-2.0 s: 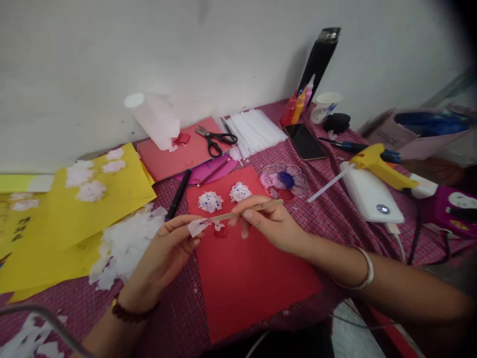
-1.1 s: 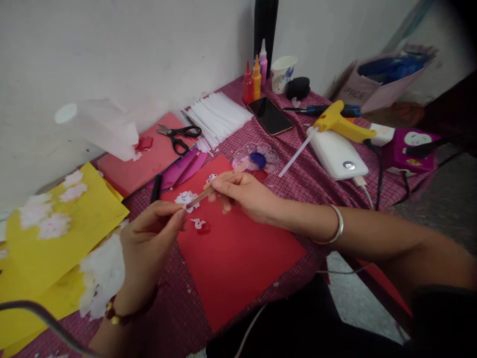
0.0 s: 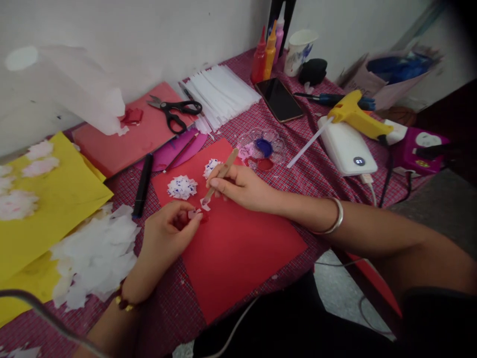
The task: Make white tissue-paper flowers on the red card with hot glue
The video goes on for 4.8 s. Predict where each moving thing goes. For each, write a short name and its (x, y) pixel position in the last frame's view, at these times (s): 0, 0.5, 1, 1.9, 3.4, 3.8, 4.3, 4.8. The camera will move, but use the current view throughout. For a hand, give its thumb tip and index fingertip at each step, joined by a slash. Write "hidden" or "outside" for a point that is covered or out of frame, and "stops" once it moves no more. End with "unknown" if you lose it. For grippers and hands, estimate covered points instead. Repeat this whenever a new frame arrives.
wooden craft stick: (221, 176) (213, 183) (206, 187) (213, 182) (219, 177) (220, 176) (221, 176) (217, 189)
white tissue paper piece: hidden hidden hidden hidden hidden (116, 229) (138, 226) (181, 217)
left hand: (199, 214)/(196, 216) (195, 212)/(193, 218) (195, 210)/(195, 216) (189, 204)/(192, 212) (125, 238)/(132, 228) (124, 228)/(125, 230) (138, 223)/(130, 226) (184, 212)/(177, 204)
right hand: (208, 182)/(212, 189) (200, 192)/(207, 201) (193, 198)/(200, 206) (198, 189)/(202, 195) (206, 179)/(212, 188) (206, 180)/(212, 187) (208, 179)/(211, 187) (203, 196)/(202, 200)

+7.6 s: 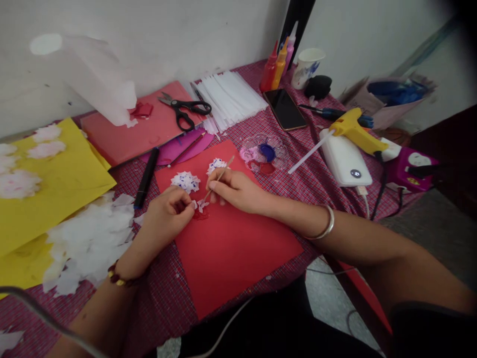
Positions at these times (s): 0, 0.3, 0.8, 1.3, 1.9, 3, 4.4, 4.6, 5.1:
wooden craft stick: (218, 180) (216, 182) (223, 171) (222, 174) (223, 179) (221, 191) (225, 185) (223, 184) (224, 176)
white tissue paper piece: (140, 220) (140, 220) (140, 220) (140, 220) (140, 220) (179, 208) (194, 215) (187, 208) (206, 195)
left hand: (192, 204)/(190, 212) (194, 204)/(190, 211) (142, 193)/(143, 195) (152, 216)/(142, 221) (156, 208)/(153, 209) (180, 208)/(177, 208) (191, 219)/(192, 220) (186, 213)/(187, 212) (193, 212)/(199, 203)
right hand: (205, 183)/(209, 190) (203, 185)/(208, 191) (212, 168)/(216, 178) (209, 173)/(216, 183) (210, 183)/(212, 186) (209, 200)/(204, 201) (212, 185)/(206, 193) (209, 189)/(206, 195) (218, 174)/(215, 179)

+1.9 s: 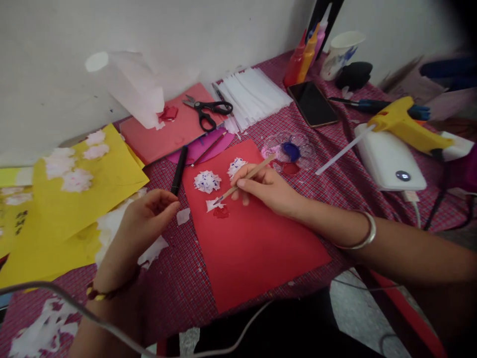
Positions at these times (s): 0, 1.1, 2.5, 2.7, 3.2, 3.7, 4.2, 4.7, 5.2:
wooden craft stick: (245, 179) (244, 192) (248, 186) (246, 184) (246, 176) (251, 171) (250, 173) (244, 178) (239, 181)
white tissue paper piece: (183, 216) (202, 206) (216, 213) (210, 207) (227, 195) (228, 196) (229, 199) (225, 204) (220, 206)
left hand: (182, 205)/(179, 206) (203, 206)/(201, 205) (214, 217)/(215, 219) (209, 211)/(210, 211) (214, 211)/(220, 202) (214, 209)/(228, 205) (214, 203)/(216, 206) (203, 199)/(208, 192) (208, 202)/(212, 198)
right hand: (233, 183)/(234, 186) (232, 200)/(227, 201) (235, 185)/(228, 192) (233, 189)/(228, 194) (239, 174)/(237, 179) (238, 175)/(238, 180) (236, 180)/(236, 185) (232, 189)/(229, 194) (228, 193)/(225, 199)

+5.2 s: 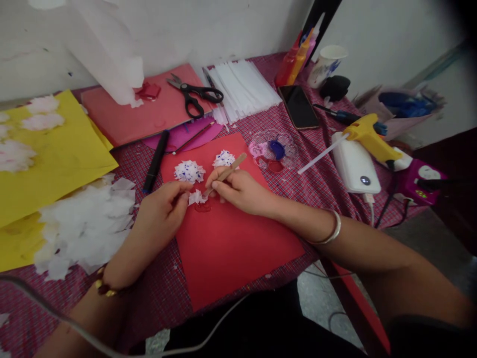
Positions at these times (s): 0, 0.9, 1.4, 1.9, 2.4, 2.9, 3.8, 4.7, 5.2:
wooden craft stick: (225, 174) (237, 169) (228, 180) (236, 166) (236, 170) (236, 171) (244, 177) (236, 186) (236, 179)
white tissue paper piece: (203, 199) (211, 194) (205, 199) (203, 200) hidden hidden hidden hidden hidden
white tissue paper piece: hidden hidden hidden hidden hidden (120, 198) (160, 192) (184, 204) (183, 205)
left hand: (189, 194)/(195, 190) (185, 204)/(193, 204) (182, 204)/(192, 203) (131, 191)/(136, 186) (116, 197)/(121, 191) (123, 196)/(125, 201) (163, 194)/(156, 193) (190, 204)/(190, 198) (179, 213)/(179, 197)
right hand: (213, 185)/(208, 191) (222, 175)/(219, 181) (214, 189)/(210, 198) (224, 169)/(221, 176) (219, 175)/(220, 184) (220, 178)/(219, 186) (222, 185)/(216, 186) (215, 195)/(208, 196) (219, 184)/(210, 185)

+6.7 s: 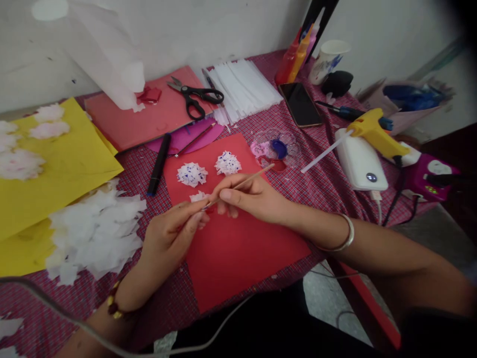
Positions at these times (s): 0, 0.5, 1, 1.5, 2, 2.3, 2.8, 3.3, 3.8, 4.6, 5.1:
wooden craft stick: (239, 186) (229, 183) (241, 167) (236, 177) (240, 177) (238, 175) stops
white tissue paper piece: (205, 210) (202, 212) (214, 200) (212, 207) (216, 205) (216, 205) (211, 201) stops
left hand: (202, 214)/(217, 202) (206, 217)/(215, 190) (189, 203)/(195, 203) (190, 204)/(196, 203) (191, 204)/(197, 201) (190, 211)/(203, 218) (190, 209)/(209, 207) (188, 206)/(205, 195) (187, 203)/(197, 203) (123, 198)/(125, 202) (140, 201)/(139, 203)
right hand: (218, 194)/(216, 205) (217, 180)/(213, 197) (224, 166)/(223, 181) (219, 182)/(218, 195) (222, 184)/(222, 197) (221, 181)/(221, 194) (219, 181)/(219, 192) (217, 184)/(220, 197) (219, 181)/(219, 194) stops

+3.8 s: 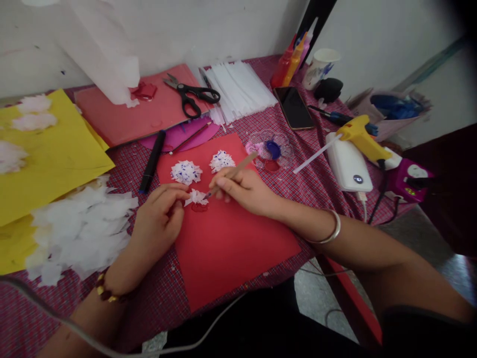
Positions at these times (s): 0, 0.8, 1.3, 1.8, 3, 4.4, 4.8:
wooden craft stick: (233, 174) (231, 173) (232, 173) (231, 172) (224, 196) (223, 184) (229, 190)
white tissue paper piece: hidden hidden (140, 200) (169, 211) (183, 207) (193, 207) (191, 209)
left hand: (181, 201)/(191, 201) (113, 194)/(115, 199) (132, 198)/(131, 200) (169, 205)/(170, 210) (186, 208)/(183, 196) (189, 220)/(196, 220) (190, 214)/(185, 207)
right hand: (214, 179)/(213, 192) (215, 180)/(216, 192) (214, 180)/(216, 192) (214, 174)/(217, 183) (199, 204)/(193, 209) (205, 186)/(199, 192) (201, 198)/(198, 207)

